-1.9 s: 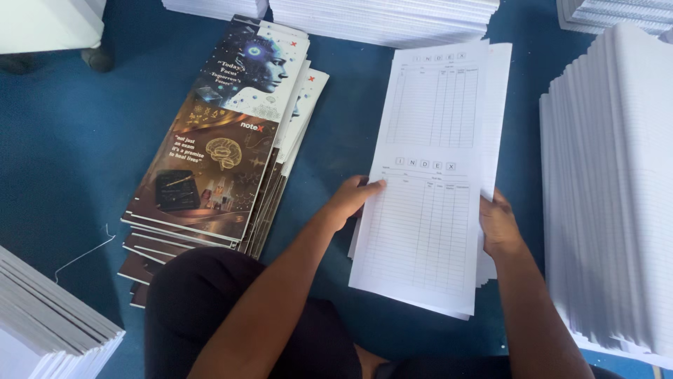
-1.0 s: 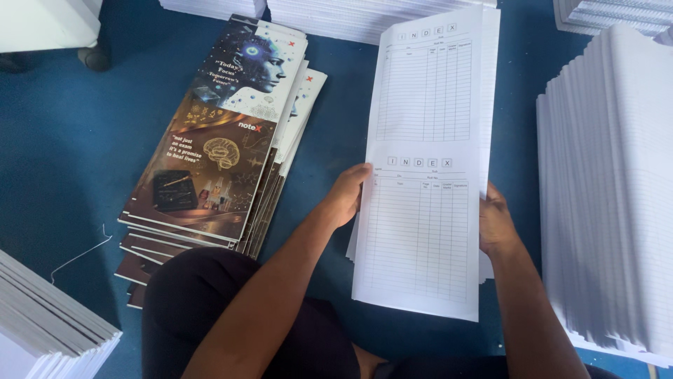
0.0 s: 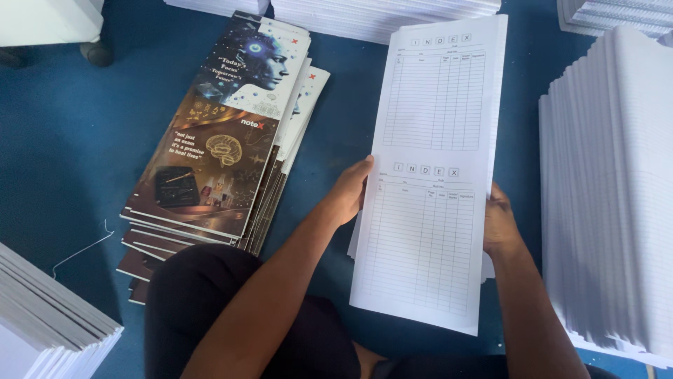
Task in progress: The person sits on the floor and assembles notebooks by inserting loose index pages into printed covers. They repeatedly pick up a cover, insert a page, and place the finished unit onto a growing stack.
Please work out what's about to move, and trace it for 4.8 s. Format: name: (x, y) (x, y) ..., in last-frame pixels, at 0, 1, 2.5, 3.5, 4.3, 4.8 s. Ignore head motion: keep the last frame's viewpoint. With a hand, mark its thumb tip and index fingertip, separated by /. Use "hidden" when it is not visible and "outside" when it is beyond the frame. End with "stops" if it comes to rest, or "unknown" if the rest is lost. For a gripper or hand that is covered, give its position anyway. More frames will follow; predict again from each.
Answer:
left hand: (371, 158)/(386, 166) (372, 156)/(385, 161) (375, 153)/(388, 165) (389, 164)/(393, 160) (402, 164)/(412, 159) (400, 169)/(407, 163)
right hand: (464, 186)/(460, 176) (457, 186)/(456, 175) (452, 187)/(449, 177) (451, 183)/(445, 176) (462, 180)/(435, 182) (486, 171)/(467, 162)

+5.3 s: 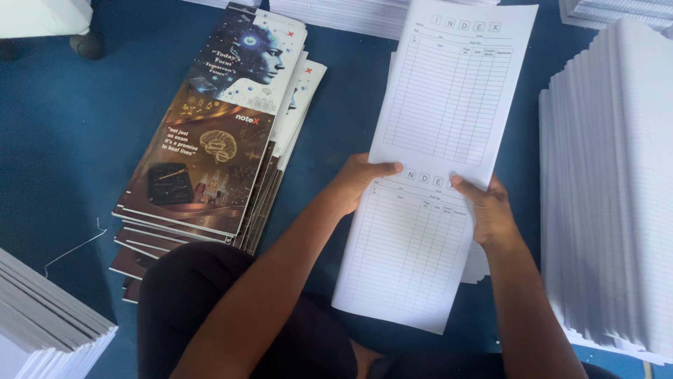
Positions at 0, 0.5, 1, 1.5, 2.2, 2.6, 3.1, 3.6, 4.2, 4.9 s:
bundle of white pages with index sheet: (432, 176) (438, 187) (428, 202) (433, 203) (435, 191) (431, 195) (430, 196) (432, 198) (457, 193) (516, 178)
printed noteX notebook cover: (214, 117) (214, 117) (214, 117) (214, 117) (214, 117) (213, 120) (263, 122) (328, 138) (377, 165) (376, 169)
left hand: (401, 168)/(400, 163) (394, 193)/(395, 193) (387, 216)/(385, 212) (391, 216)/(390, 210) (332, 163)/(322, 157) (277, 163)/(234, 131) (309, 164)/(297, 154) (372, 174)/(355, 163) (403, 199)/(394, 185) (403, 194)/(398, 199)
right hand: (451, 178)/(460, 165) (465, 182)/(472, 177) (450, 197)/(457, 194) (450, 202)/(456, 195) (454, 195)/(460, 188) (449, 199)/(459, 190) (450, 199)/(457, 191) (451, 199)/(459, 190) (473, 195)/(482, 188) (535, 185)/(542, 171)

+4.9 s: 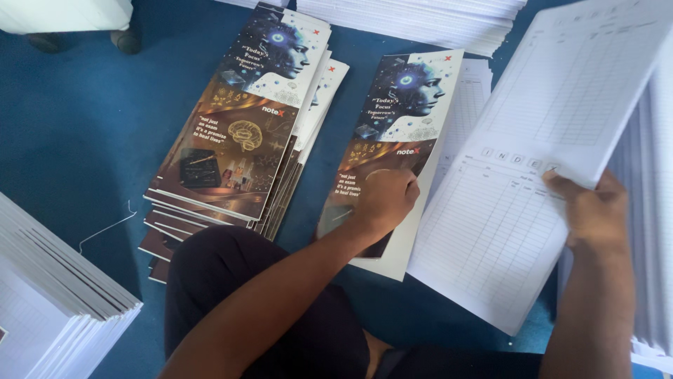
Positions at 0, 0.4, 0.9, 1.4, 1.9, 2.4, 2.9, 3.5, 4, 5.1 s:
bundle of white pages with index sheet: (531, 168) (543, 165) (538, 164) (487, 171) (473, 182) (488, 171) (502, 149) (507, 143) (509, 146) hidden
printed noteX notebook cover: (391, 152) (390, 153) (389, 149) (401, 141) (421, 152) (423, 171) (426, 162) (433, 154) (438, 157) (444, 158)
left hand: (417, 182)/(413, 187) (416, 184)/(411, 189) (415, 181)/(412, 184) (422, 171)/(420, 173) (445, 188)/(439, 188) (399, 171)/(392, 167) (372, 148)/(380, 142) (377, 143)/(387, 134) (380, 145)/(390, 137) (385, 146)/(396, 139)
right hand: (550, 175)/(558, 162) (577, 174)/(591, 151) (570, 175)/(584, 157) (501, 178)/(511, 167) (467, 182)/(474, 173) (465, 190)/(469, 177) (466, 184)/(472, 171) (470, 184)/(471, 170) (471, 184)/(472, 174) (477, 182)/(477, 176)

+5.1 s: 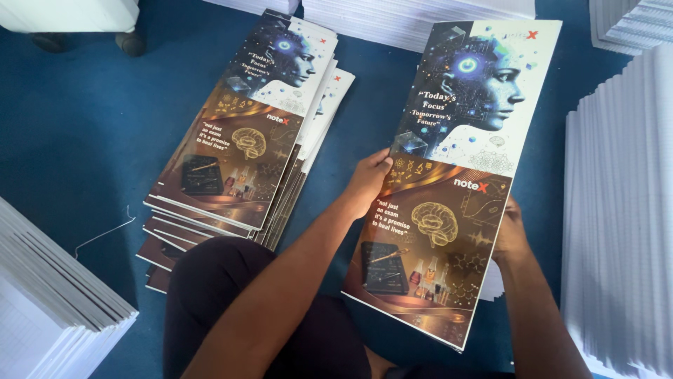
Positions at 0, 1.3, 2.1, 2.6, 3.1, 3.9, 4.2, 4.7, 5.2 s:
printed noteX notebook cover: (449, 172) (455, 168) (463, 171) (366, 157) (96, 184) outside outside outside outside
left hand: (390, 158)/(401, 151) (413, 168)/(413, 157) (418, 155)/(414, 142) (316, 113)/(314, 96) (56, 122)/(62, 95) outside outside outside outside
right hand: (480, 197)/(480, 190) (490, 200)/(483, 193) (507, 184)/(514, 143) (429, 155)/(424, 117) (230, 148)/(223, 135) outside outside outside outside

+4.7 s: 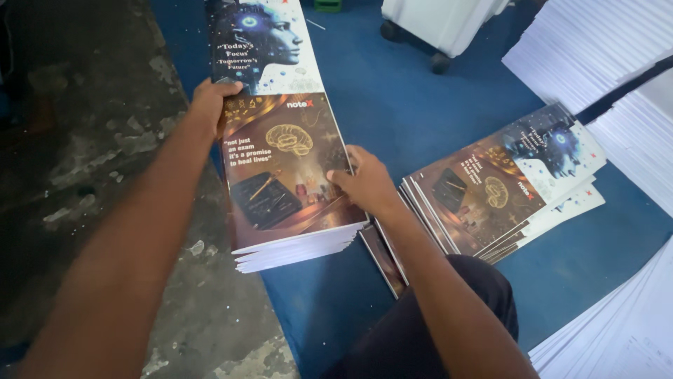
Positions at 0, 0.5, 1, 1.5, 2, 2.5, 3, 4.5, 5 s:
folded white index sheet: (641, 337) (641, 337) (641, 337) (641, 337) (641, 337) (641, 337) (641, 337) (641, 337) (658, 350)
left hand: (240, 84)/(234, 77) (235, 96)/(224, 92) (236, 102)/(216, 90) (240, 110)/(222, 85) (242, 106)/(228, 90) (313, 81)/(318, 67) (502, 103)/(514, 86) (669, 363)/outside (649, 366)/(668, 355)
right hand: (332, 174)/(339, 150) (326, 187)/(337, 159) (326, 189)/(336, 162) (327, 191)/(337, 164) (327, 189)/(338, 162) (371, 174)/(379, 154) (531, 190)/(536, 166) outside outside

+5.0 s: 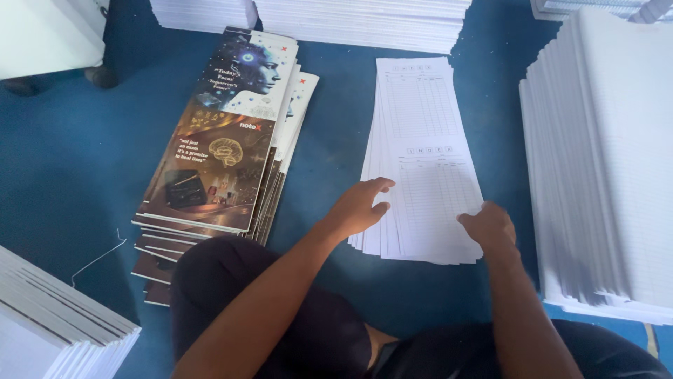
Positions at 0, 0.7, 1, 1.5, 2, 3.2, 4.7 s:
folded white index sheet: (431, 158) (435, 158) (429, 159) (422, 157) (417, 153) (419, 150) (401, 161)
left hand: (385, 205)/(390, 185) (387, 251)/(405, 228) (380, 249)/(396, 223) (379, 238)/(383, 214) (375, 234)/(375, 213) (398, 183)/(396, 193) (327, 182)/(322, 179)
right hand: (460, 217)/(483, 209) (464, 226)/(485, 222) (466, 228)/(482, 224) (472, 223)/(474, 225) (455, 221)/(458, 219) (425, 188)/(432, 174) (413, 227)/(446, 204)

